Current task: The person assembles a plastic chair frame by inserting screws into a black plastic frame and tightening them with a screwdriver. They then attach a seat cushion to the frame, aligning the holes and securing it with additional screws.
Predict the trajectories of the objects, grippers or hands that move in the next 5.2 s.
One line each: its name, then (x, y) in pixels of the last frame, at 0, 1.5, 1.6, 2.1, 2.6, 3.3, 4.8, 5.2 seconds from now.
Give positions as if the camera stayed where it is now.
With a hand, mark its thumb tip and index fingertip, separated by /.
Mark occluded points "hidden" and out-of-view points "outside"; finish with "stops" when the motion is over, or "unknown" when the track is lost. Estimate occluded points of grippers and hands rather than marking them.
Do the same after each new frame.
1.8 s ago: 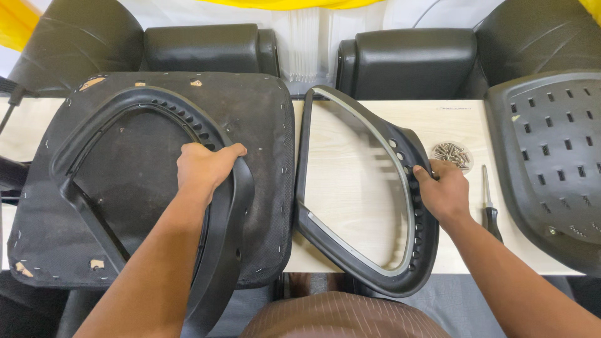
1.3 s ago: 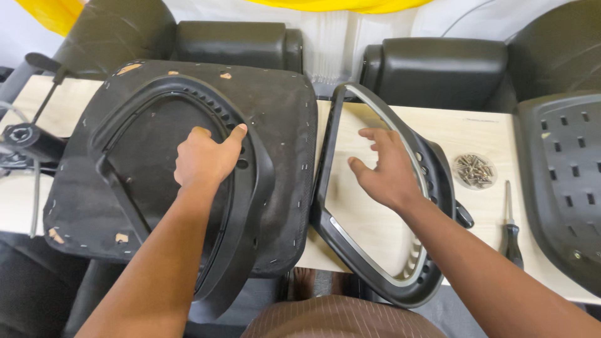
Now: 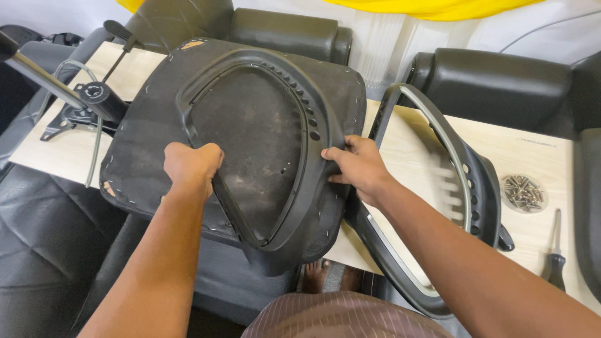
black armrest frame with silver trim: (424, 199) (424, 199) (424, 199) (424, 199) (424, 199) (424, 199) (415, 176) (314, 168)
all-black armrest frame: (263, 155) outside outside outside outside outside stops
left hand: (215, 156)/(203, 159) outside outside outside outside (541, 144)/(545, 141) (357, 121)/(345, 114) (259, 125)/(246, 112)
right hand: (324, 152)/(325, 146) outside outside outside outside (585, 180)/outside (454, 154)/(485, 129) (351, 146)/(377, 115)

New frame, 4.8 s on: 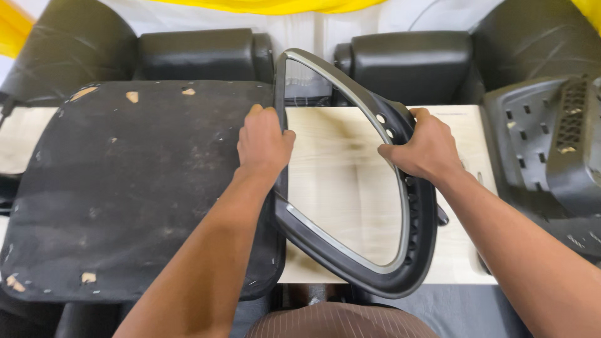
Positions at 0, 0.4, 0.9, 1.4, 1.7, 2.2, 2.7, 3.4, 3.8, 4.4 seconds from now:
black armrest frame with silver trim: (357, 177) (253, 190) (185, 194) (180, 179) (180, 179) (180, 179) (180, 179) (180, 179) (331, 164) (268, 172)
black seat cushion: (146, 190) (146, 190) (146, 190) (148, 196) (163, 186) (195, 183) (277, 177) (289, 172) stops
left hand: (288, 135)/(275, 129) (188, 156)/(172, 145) (122, 166)/(99, 149) (67, 163)/(54, 175) (67, 195)/(18, 198) (103, 195)/(48, 204) (184, 177)/(145, 183) (263, 110)/(244, 102) (267, 128)/(250, 98) (205, 132)/(192, 104)
right hand: (386, 151)/(411, 121) (285, 162)/(307, 125) (217, 169)/(243, 117) (265, 140)/(281, 132) (273, 160)/(293, 160) (309, 160)/(310, 164) (402, 158)/(398, 161) (445, 174)/(469, 144) (444, 184)/(473, 140) (441, 181)/(473, 145)

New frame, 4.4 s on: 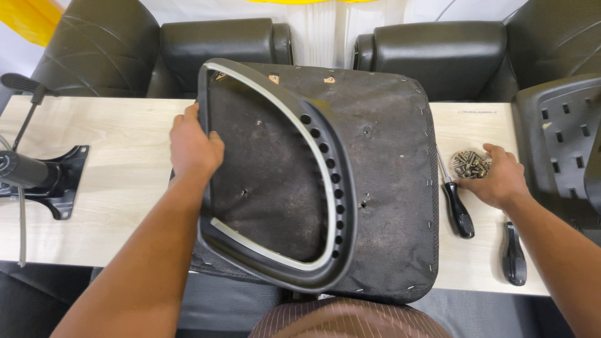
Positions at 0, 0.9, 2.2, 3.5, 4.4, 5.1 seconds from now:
black armrest frame with silver trim: (278, 177) (270, 176) (255, 179) (255, 179) (255, 179) (268, 175)
small round container of screws: (470, 166) (382, 138) (363, 151) stops
black-handled screwdriver: (513, 249) (513, 249) (518, 218) (418, 155) (351, 187) (364, 192)
left hand: (213, 136)/(198, 106) (210, 141)/(184, 111) (290, 149)/(280, 136) (286, 154)/(276, 133) (285, 155)/(275, 131) (255, 134)/(250, 113)
right hand: (457, 185)/(490, 148) (376, 161)/(396, 110) (508, 223)/(535, 207) (415, 175)/(428, 166) (352, 204)/(360, 183) (331, 203)/(350, 183)

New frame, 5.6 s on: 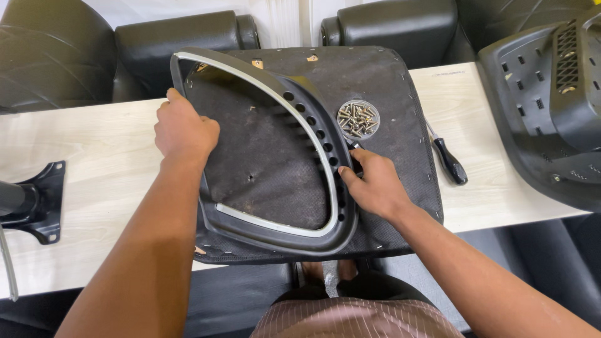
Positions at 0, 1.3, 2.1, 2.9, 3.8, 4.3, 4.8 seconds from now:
black armrest frame with silver trim: (268, 155) (255, 155) (271, 166) (270, 175) (259, 244) (277, 257) (267, 238)
black seat cushion: (308, 153) (300, 161) (303, 168) (304, 174) stops
left hand: (205, 124)/(177, 101) (199, 193)/(151, 205) (215, 212)/(161, 223) (200, 178)/(169, 164) (146, 285)/(153, 284) (154, 308)/(151, 288) (91, 278)/(120, 257)
right hand: (343, 170)/(343, 163) (412, 191)/(421, 169) (423, 195)/(435, 175) (365, 232)/(367, 230) (396, 237)/(390, 207) (397, 237)/(388, 208) (405, 216)/(399, 196)

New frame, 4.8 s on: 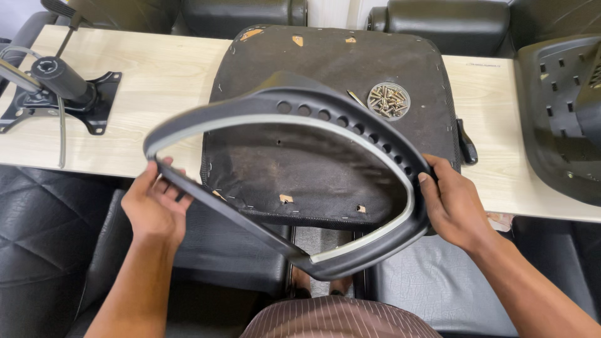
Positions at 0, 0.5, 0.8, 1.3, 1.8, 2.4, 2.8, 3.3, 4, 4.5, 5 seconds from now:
black armrest frame with silver trim: (293, 177) (313, 155) (325, 128) (313, 134) (307, 121) (299, 130) (298, 131) (303, 120) stops
all-black armrest frame: (590, 99) (590, 99) (590, 99) (590, 99) (590, 99) (590, 99) (590, 99) (590, 99) (590, 99) outside outside
left hand: (145, 170)/(169, 162) (167, 80)/(187, 82) (183, 57)/(200, 65) (181, 65)/(205, 73) (224, 95)/(242, 110) (241, 128)/(226, 116) (244, 126)/(214, 110) (331, 80)/(327, 63) (472, 73)/(472, 66) (469, 78)/(470, 73) (462, 84)/(461, 81)
right hand: (423, 177)/(421, 161) (454, 173)/(429, 177) (476, 161)/(425, 172) (436, 183)/(424, 161) (393, 181)/(396, 159) (371, 186)/(380, 168) (378, 180)/(381, 166) (491, 147)/(492, 139) outside/(586, 153) outside/(586, 119) outside

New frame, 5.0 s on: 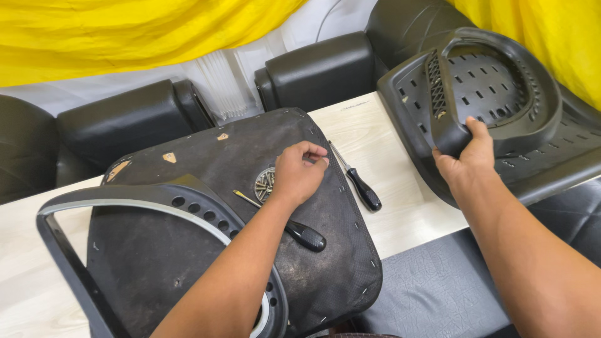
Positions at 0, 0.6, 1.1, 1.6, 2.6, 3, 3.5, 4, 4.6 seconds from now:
black armrest frame with silver trim: (164, 269) (164, 269) (164, 269) (164, 269) (164, 269) (184, 290) (193, 290) (211, 264) (265, 210)
all-black armrest frame: (493, 94) (435, 86) (327, 123) (230, 189) (142, 269) (133, 276) (122, 276) (129, 267) (132, 236)
left hand: (325, 161)/(324, 155) (323, 164)/(322, 158) (301, 182)/(291, 135) (284, 232)/(277, 211) (243, 284)/(240, 256) (240, 288)/(237, 254) (238, 287)/(231, 264) (243, 275)/(234, 251) (243, 243)/(230, 220)
right hand: (473, 119)/(465, 124) (453, 136)/(448, 138) (400, 173)/(393, 175) (374, 199)/(379, 201) (301, 264)/(325, 236) (268, 303)/(300, 274) (268, 281)/(280, 279) (281, 265)/(282, 263) (338, 216)/(340, 214)

